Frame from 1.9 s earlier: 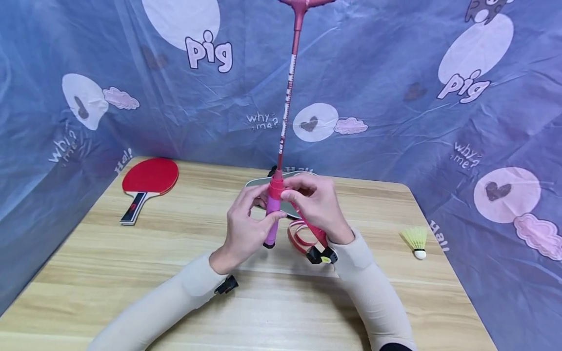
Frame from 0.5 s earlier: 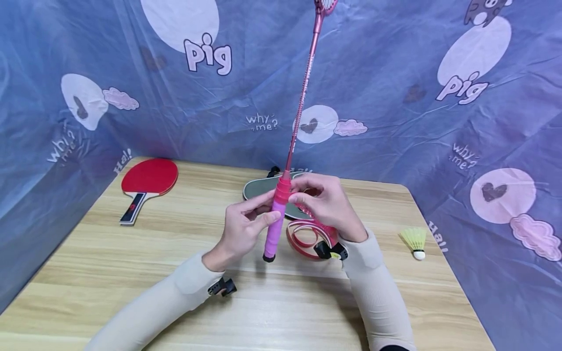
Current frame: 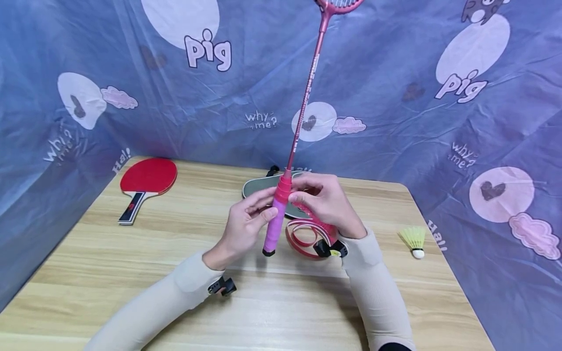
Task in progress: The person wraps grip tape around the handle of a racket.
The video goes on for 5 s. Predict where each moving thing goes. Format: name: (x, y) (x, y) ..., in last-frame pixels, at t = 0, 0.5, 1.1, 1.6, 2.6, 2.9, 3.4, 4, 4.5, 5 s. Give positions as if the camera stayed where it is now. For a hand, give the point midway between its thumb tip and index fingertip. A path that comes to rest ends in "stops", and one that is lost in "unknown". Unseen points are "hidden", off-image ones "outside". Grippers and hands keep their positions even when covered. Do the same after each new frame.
pink badminton racket: (299, 129) (304, 124) (307, 124) (294, 122) (286, 116) (290, 116) (286, 114) (299, 114) (289, 115) (294, 115)
red grip tape: (313, 224) (310, 224) (312, 222) (311, 222) (305, 216) (301, 209) (302, 218) (295, 216) stops
right hand: (290, 194) (291, 190) (292, 192) (292, 189) (291, 183) (295, 179) (297, 183) (291, 184) (289, 188) (291, 190)

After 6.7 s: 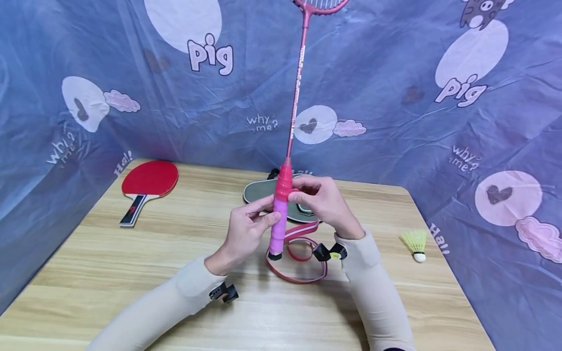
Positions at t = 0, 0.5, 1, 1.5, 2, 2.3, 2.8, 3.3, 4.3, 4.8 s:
pink badminton racket: (294, 117) (305, 117) (284, 121) (290, 120) (287, 118) (290, 116) (297, 116) (284, 114) (299, 106) (307, 110)
left hand: (284, 206) (289, 205) (290, 210) (289, 211) (291, 214) (293, 214) (300, 219) (292, 214) (289, 210) (292, 214)

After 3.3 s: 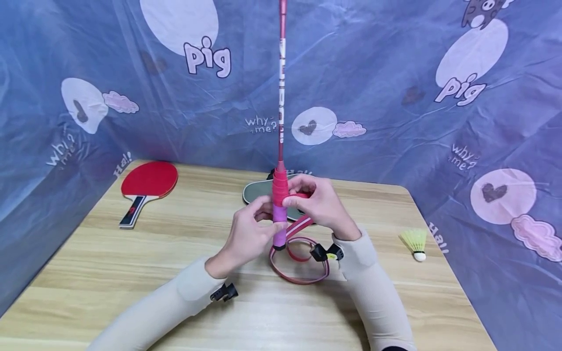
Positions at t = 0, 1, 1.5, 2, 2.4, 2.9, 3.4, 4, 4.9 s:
pink badminton racket: (281, 115) (296, 108) (304, 111) (299, 111) (307, 114) (294, 112) (299, 112) (293, 112) (295, 119)
left hand: (290, 214) (287, 211) (290, 214) (294, 222) (290, 218) (288, 215) (289, 216) (290, 220) (292, 227)
right hand: (288, 198) (295, 193) (296, 198) (292, 195) (294, 195) (293, 194) (296, 194) (296, 195) (294, 210)

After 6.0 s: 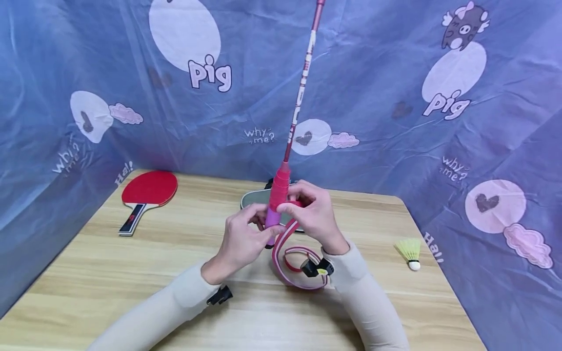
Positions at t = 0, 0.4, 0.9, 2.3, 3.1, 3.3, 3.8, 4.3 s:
pink badminton racket: (296, 117) (294, 120) (282, 122) (295, 119) (294, 116) (306, 119) (289, 120) (304, 122)
red grip tape: (286, 232) (288, 232) (288, 231) (287, 231) (290, 229) (288, 232) (291, 233) (299, 245)
left hand: (284, 222) (282, 216) (286, 224) (288, 224) (284, 221) (284, 222) (286, 230) (293, 240)
right hand: (283, 204) (282, 205) (288, 206) (285, 207) (288, 201) (290, 204) (291, 207) (298, 221)

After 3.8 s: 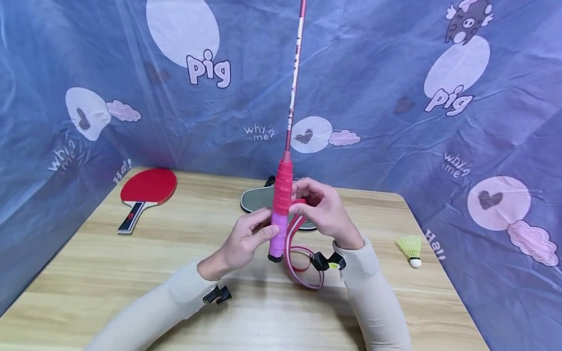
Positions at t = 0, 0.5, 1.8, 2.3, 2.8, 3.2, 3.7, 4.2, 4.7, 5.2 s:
pink badminton racket: (291, 113) (306, 115) (299, 112) (294, 113) (289, 111) (289, 112) (306, 115) (303, 114) (299, 114) (291, 112)
red grip tape: (292, 229) (301, 240) (289, 227) stops
left hand: (288, 226) (295, 237) (285, 218) (283, 220) (282, 221) (281, 227) (291, 224) (288, 223) (283, 217) (282, 216)
right hand: (292, 203) (300, 216) (285, 197) (285, 198) (286, 197) (282, 204) (286, 207) (287, 205) stops

